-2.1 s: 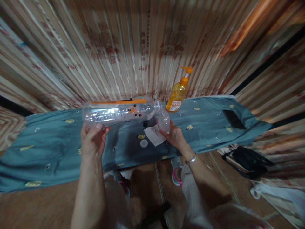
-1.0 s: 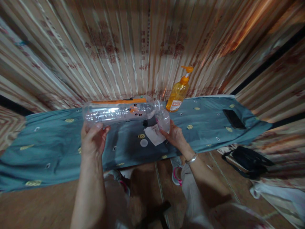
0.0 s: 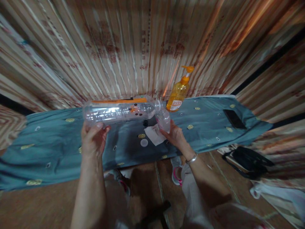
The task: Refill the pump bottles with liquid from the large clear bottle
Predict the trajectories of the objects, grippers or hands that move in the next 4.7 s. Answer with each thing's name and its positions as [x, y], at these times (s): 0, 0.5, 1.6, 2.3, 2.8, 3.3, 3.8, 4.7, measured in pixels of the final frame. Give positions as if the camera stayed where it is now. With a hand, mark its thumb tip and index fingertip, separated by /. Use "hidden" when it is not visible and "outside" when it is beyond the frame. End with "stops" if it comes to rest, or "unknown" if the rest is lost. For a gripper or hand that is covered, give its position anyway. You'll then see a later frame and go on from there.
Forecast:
left hand: [105, 123]/[93, 121] [104, 123]/[94, 119] [105, 123]/[94, 121] [105, 123]/[94, 119] [105, 124]/[94, 122] [105, 123]/[94, 116] [105, 123]/[93, 114] [103, 124]/[94, 117]

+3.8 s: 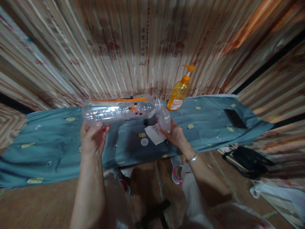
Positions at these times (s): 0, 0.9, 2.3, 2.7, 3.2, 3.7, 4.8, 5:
left hand: [105, 122]/[94, 113] [103, 123]/[94, 116] [102, 121]/[92, 120] [102, 122]/[90, 117] [102, 122]/[89, 116] [101, 122]/[91, 119] [101, 122]/[90, 112] [101, 122]/[91, 113]

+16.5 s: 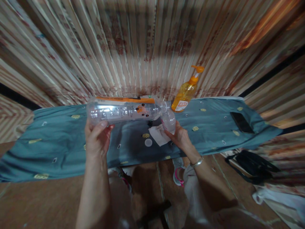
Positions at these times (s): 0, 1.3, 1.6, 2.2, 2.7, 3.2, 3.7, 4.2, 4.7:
left hand: [110, 121]/[97, 108] [110, 122]/[99, 110] [110, 122]/[98, 108] [111, 122]/[100, 115] [111, 122]/[101, 114] [112, 122]/[102, 115] [111, 122]/[96, 107] [109, 122]/[95, 108] [109, 123]/[97, 111]

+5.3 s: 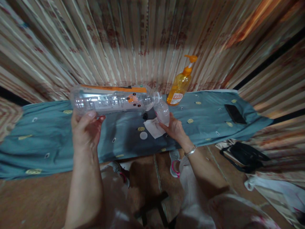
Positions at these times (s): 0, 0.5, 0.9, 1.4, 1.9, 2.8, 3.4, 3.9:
left hand: [99, 114]/[84, 99] [99, 113]/[86, 101] [99, 113]/[86, 103] [99, 114]/[87, 104] [99, 114]/[86, 103] [99, 114]/[86, 106] [98, 115]/[87, 109] [99, 114]/[87, 108]

